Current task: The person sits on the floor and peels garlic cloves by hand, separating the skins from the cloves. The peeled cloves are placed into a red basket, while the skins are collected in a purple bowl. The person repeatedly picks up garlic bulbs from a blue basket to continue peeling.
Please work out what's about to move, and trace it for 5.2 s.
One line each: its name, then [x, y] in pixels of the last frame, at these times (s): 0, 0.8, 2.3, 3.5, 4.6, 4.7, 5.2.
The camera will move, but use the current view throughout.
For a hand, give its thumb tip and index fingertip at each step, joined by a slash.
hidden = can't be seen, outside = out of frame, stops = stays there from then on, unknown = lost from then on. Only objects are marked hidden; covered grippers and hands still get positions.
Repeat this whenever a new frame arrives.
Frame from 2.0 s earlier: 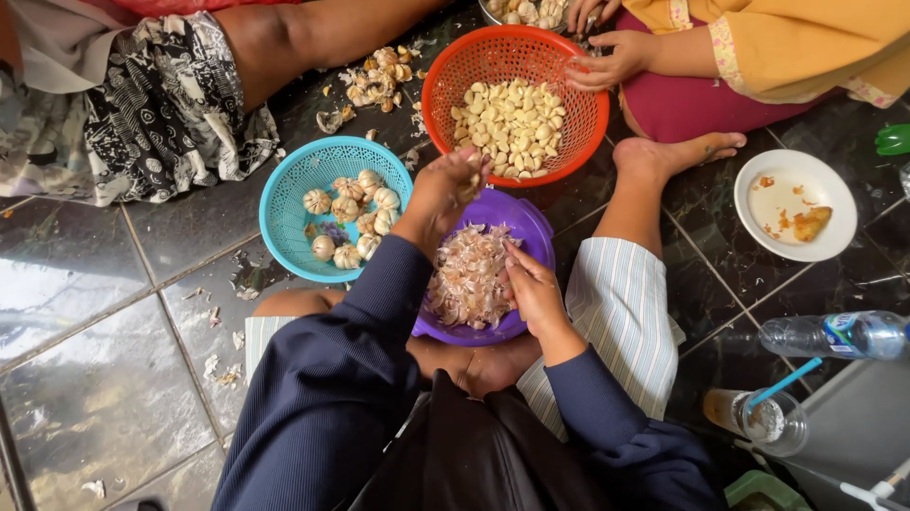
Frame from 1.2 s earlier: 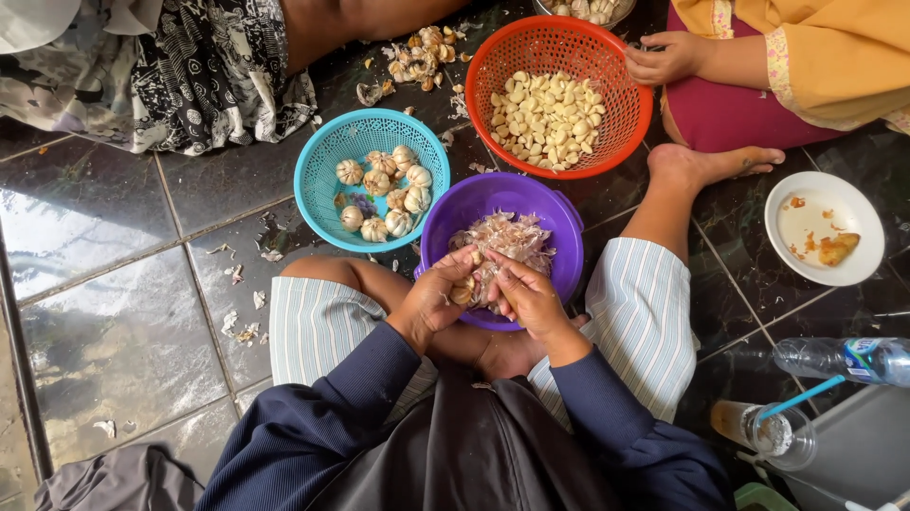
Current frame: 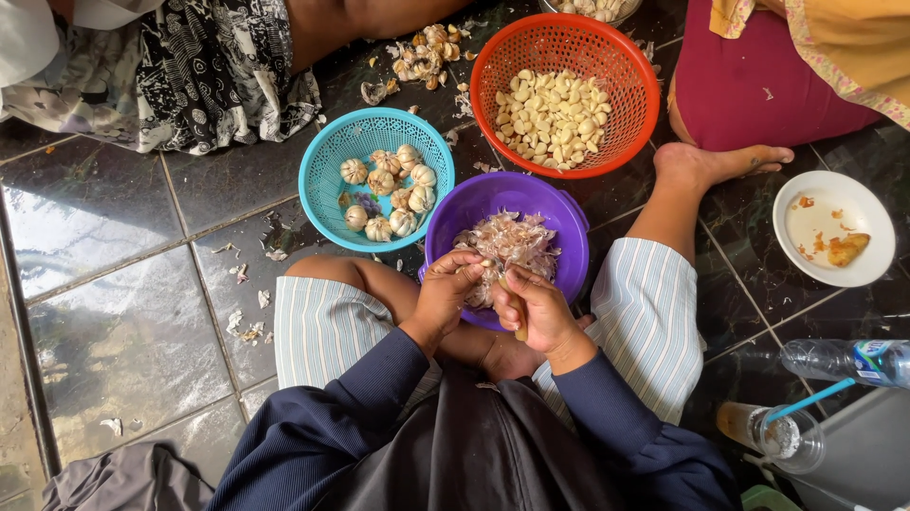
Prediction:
small knife with yellowish handle: [519, 321] [507, 286] [502, 292] [523, 310] [526, 310] [538, 295] [556, 252]
partial garlic bulb: [471, 290] [468, 284] [467, 297] [467, 278] stops
left hand: [485, 262]/[480, 258] [488, 263]/[481, 252] [478, 268]/[477, 268] [489, 275]/[484, 257] [486, 274]/[477, 248] [485, 268]/[478, 249] [540, 233]/[553, 218]
right hand: [507, 273]/[498, 275] [501, 271]/[497, 251] [494, 282]/[486, 258] [513, 266]/[507, 245] [518, 259]/[509, 251] [539, 251]/[530, 252] [564, 245]/[560, 267]

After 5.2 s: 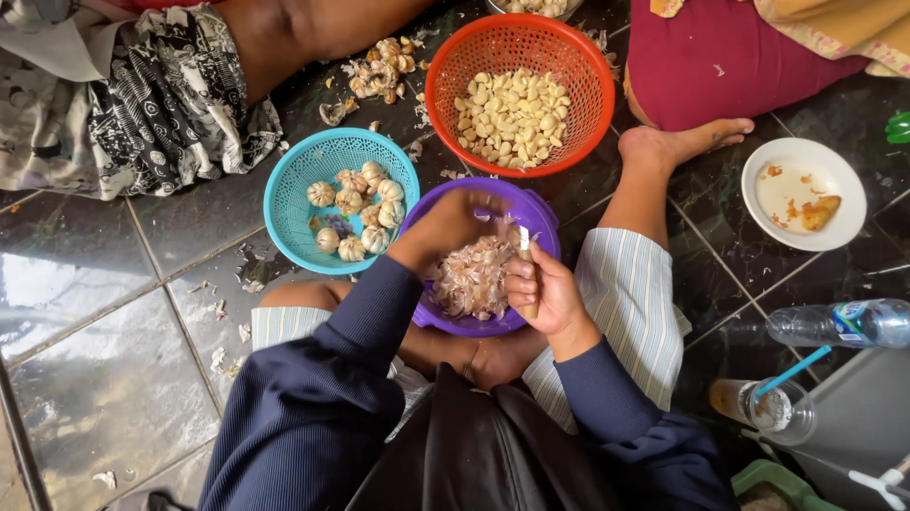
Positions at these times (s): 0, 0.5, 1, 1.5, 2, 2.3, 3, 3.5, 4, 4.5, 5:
small knife with yellowish handle: [525, 251] [489, 285] [471, 293] [485, 293] [478, 310] [475, 302] [488, 313] [497, 321] [498, 321] [487, 306] [483, 306]
partial garlic bulb: [439, 280] [441, 285] [441, 297] [439, 305] [440, 303] [445, 302] hidden hidden hidden hidden hidden
garlic clove: hidden hidden hidden [459, 288] [454, 267] stops
left hand: [505, 234]/[516, 218] [464, 256]/[467, 245] [456, 268]/[459, 275] [457, 281]/[460, 282] [451, 274]/[447, 266] [454, 273]/[450, 268] [465, 270]/[463, 267] [454, 277]/[452, 270] [450, 275]/[450, 264] [452, 270]/[446, 259] [455, 270]/[456, 271]
right hand: [532, 243]/[531, 266] [490, 264]/[479, 279] [468, 290]/[459, 266] [480, 275]/[472, 259] [468, 284]/[458, 259] [469, 283]/[460, 262] [464, 283]/[457, 266] [474, 284]/[465, 267] stops

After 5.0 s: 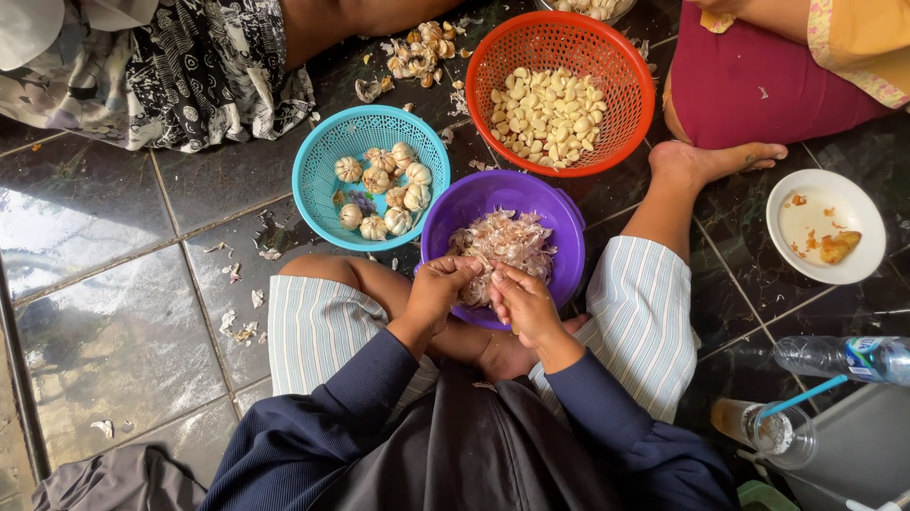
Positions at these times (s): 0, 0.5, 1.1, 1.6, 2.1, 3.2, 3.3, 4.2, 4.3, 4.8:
small knife with yellowish handle: [505, 301] [527, 297] [539, 271] [523, 284] [515, 287] [501, 277] [499, 279] [513, 278] [511, 299] [502, 294]
partial garlic bulb: hidden hidden [503, 223] [471, 266] [464, 267] hidden hidden hidden hidden hidden
garlic clove: [476, 264] [474, 244] hidden hidden hidden hidden hidden hidden hidden hidden
left hand: [481, 262]/[481, 263] [477, 245]/[480, 249] [512, 246]/[503, 180] [487, 265]/[492, 244] [493, 268]/[487, 254] [478, 258]/[482, 246] [482, 264]/[484, 250] [473, 251]/[470, 239] [471, 252]/[467, 239] [478, 257]/[482, 251]
right hand: [496, 273]/[487, 260] [520, 260]/[514, 258] [520, 253]/[524, 255] [503, 263]/[503, 261] [513, 259]/[502, 244] [496, 271]/[491, 247] [491, 274]/[487, 250] [515, 259]/[511, 243] [506, 264]/[499, 248] [499, 266]/[492, 250]

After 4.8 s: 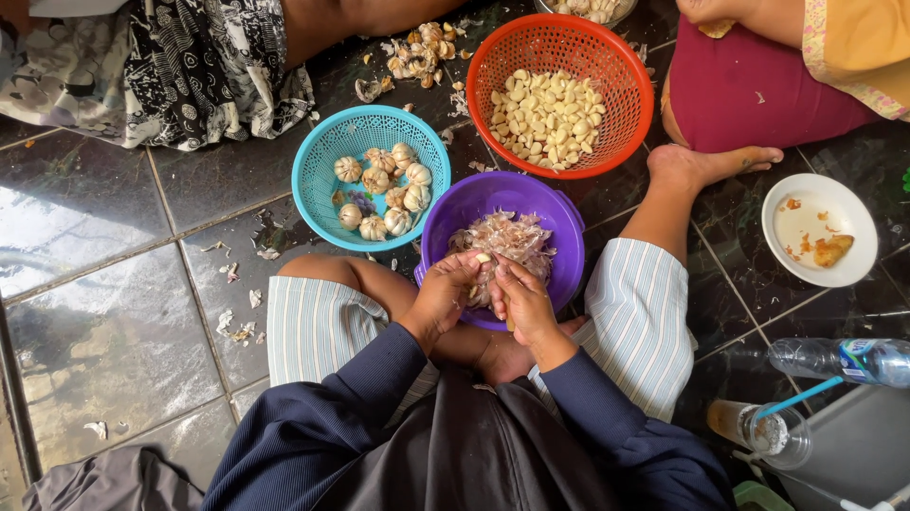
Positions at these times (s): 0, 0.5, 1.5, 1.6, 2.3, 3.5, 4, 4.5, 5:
small knife with yellowish handle: [502, 295] [517, 283] [516, 272] [511, 273] [516, 272] [522, 272] [514, 300] [496, 285] [500, 288]
garlic clove: hidden hidden [503, 266] [499, 268] [494, 269] [478, 276] [488, 268] [478, 261] [484, 262]
left hand: [478, 258]/[482, 252] [477, 256]/[479, 250] [495, 289]/[499, 232] [490, 292]/[497, 235] [501, 273]/[497, 266] [482, 281]/[492, 271] [488, 268]/[493, 267] [478, 264]/[482, 265] [483, 264]/[490, 262]
right hand: [499, 267]/[492, 251] [520, 259]/[515, 245] [493, 277]/[497, 265] [492, 280]/[495, 266] [499, 270]/[501, 267] [507, 267]/[508, 273] [504, 264]/[494, 269] [491, 276]/[485, 255] [497, 269]/[491, 255]

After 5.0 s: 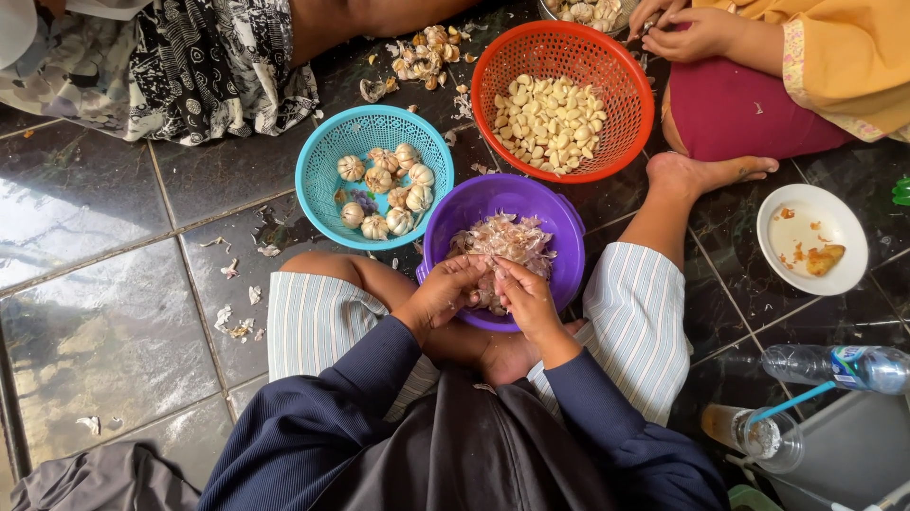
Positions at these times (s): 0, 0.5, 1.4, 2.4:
left hand: [486, 264]/[492, 262] [479, 265]/[483, 252] [477, 263]/[475, 253] [480, 269]/[472, 261]

